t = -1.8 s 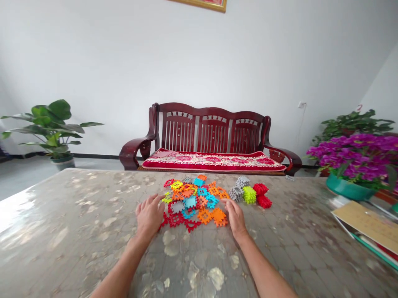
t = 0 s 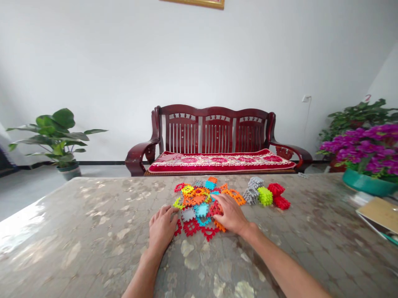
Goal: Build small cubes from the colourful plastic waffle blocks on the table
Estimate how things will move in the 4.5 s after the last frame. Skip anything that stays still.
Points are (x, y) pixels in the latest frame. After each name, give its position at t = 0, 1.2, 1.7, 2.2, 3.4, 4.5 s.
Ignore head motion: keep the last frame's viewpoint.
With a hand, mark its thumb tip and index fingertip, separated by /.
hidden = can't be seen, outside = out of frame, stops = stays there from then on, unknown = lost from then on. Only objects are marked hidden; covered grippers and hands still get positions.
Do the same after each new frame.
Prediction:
red triangular waffle block: (215, 209) (263, 200) (272, 206) (269, 212) (275, 214) (275, 214)
right hand: (218, 214)/(210, 196) (263, 204)/(268, 193) (273, 207)/(274, 194) (271, 211)/(266, 208) (201, 204)/(201, 199) (221, 208)/(208, 208)

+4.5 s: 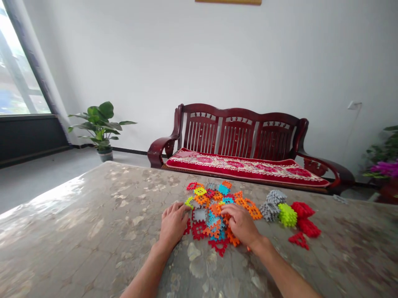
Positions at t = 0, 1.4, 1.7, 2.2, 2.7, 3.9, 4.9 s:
red square waffle block: (218, 196) (231, 195) (238, 200) (308, 220) (315, 226) (312, 227) (312, 227)
right hand: (234, 217)/(221, 214) (235, 199)/(231, 189) (241, 205)/(238, 189) (305, 214)/(322, 204) (315, 225)/(334, 215) (241, 204)/(236, 197) (215, 195)/(210, 195)

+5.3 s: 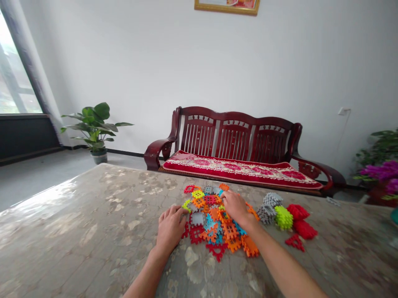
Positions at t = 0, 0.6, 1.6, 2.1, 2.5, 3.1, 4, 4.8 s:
red waffle block with round hole: (211, 199) (209, 198) (245, 228) (277, 205) (300, 207) (298, 210) stops
red open square waffle block: (190, 189) (190, 189) (190, 189) (190, 189) (190, 189) (190, 189) (189, 190) (289, 211)
left hand: (183, 217)/(188, 213) (183, 217)/(188, 213) (183, 216)/(187, 213) (183, 216)/(187, 213) (183, 216)/(186, 213) (183, 217)/(187, 213) (176, 215)/(180, 204) (179, 215)/(182, 208)
right hand: (226, 198)/(220, 198) (211, 202)/(209, 194) (245, 235)/(242, 215) (274, 210)/(278, 198) (297, 206)/(305, 199) (264, 201)/(259, 193) (190, 193)/(190, 187) (287, 214)/(293, 205)

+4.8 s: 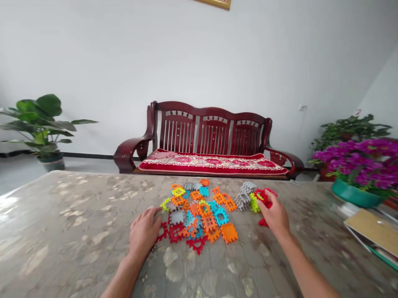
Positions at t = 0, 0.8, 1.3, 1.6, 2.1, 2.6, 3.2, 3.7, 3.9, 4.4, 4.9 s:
red open square waffle block: (261, 196) (275, 194) (268, 194) stops
red waffle block with oval hole: (162, 232) (162, 232) (162, 232) (162, 232) (161, 231) hidden hidden hidden hidden (147, 231) (147, 231)
left hand: (157, 217)/(161, 209) (157, 216)/(162, 212) (157, 217)/(163, 212) (154, 215)/(160, 209) (159, 216)/(165, 214) (177, 231)/(171, 213) (167, 228)/(171, 223) (168, 225)/(169, 227) (171, 226)/(172, 219) (180, 224)/(181, 222) (177, 218)/(178, 220)
right hand: (260, 200)/(264, 191) (272, 193)/(282, 188) (266, 198)/(266, 190) (235, 225)/(232, 213) (234, 221)/(232, 209) (232, 218)/(230, 208) (233, 219)/(227, 217) stops

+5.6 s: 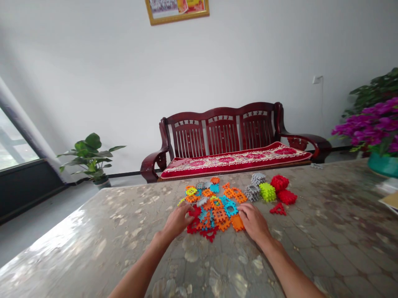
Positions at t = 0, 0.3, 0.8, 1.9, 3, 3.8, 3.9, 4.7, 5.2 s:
red waffle block with oval hole: (168, 225) (168, 225) (168, 225) hidden (177, 221) (199, 204) (203, 201) (206, 203) (206, 203)
red lattice square waffle block: (193, 227) (193, 227) (194, 227) (193, 221) (221, 218) stops
left hand: (191, 217)/(193, 215) (189, 222)/(192, 219) (190, 221)/(193, 219) (187, 218)/(190, 215) (180, 224)/(178, 215) (200, 212)/(202, 204) (205, 206)/(205, 197) (190, 217)/(193, 215) (191, 217)/(195, 216)
right hand: (242, 211)/(236, 210) (242, 212)/(236, 211) (242, 212)/(236, 211) (242, 213)/(236, 211) (242, 212)/(236, 211) (242, 212)/(236, 211) (242, 212)/(236, 211) (243, 212)/(236, 211) (223, 225)/(224, 211)

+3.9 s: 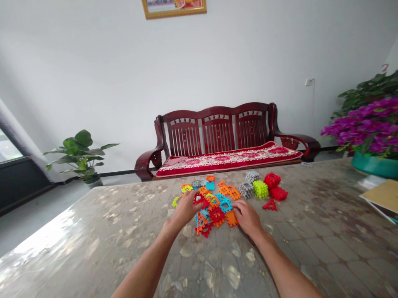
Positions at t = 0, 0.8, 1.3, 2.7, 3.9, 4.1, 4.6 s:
red lattice square waffle block: (216, 214) (216, 214) (218, 215) (250, 208) (279, 187) (281, 191) (278, 191)
left hand: (200, 204)/(201, 194) (185, 214)/(189, 212) (186, 214)/(190, 213) (187, 214)/(191, 212) stops
right hand: (236, 209)/(231, 208) (237, 209)/(231, 208) (218, 221)/(219, 208) (251, 203)/(248, 199) (277, 184)/(282, 183) (277, 187)/(283, 185) (275, 190)/(279, 187)

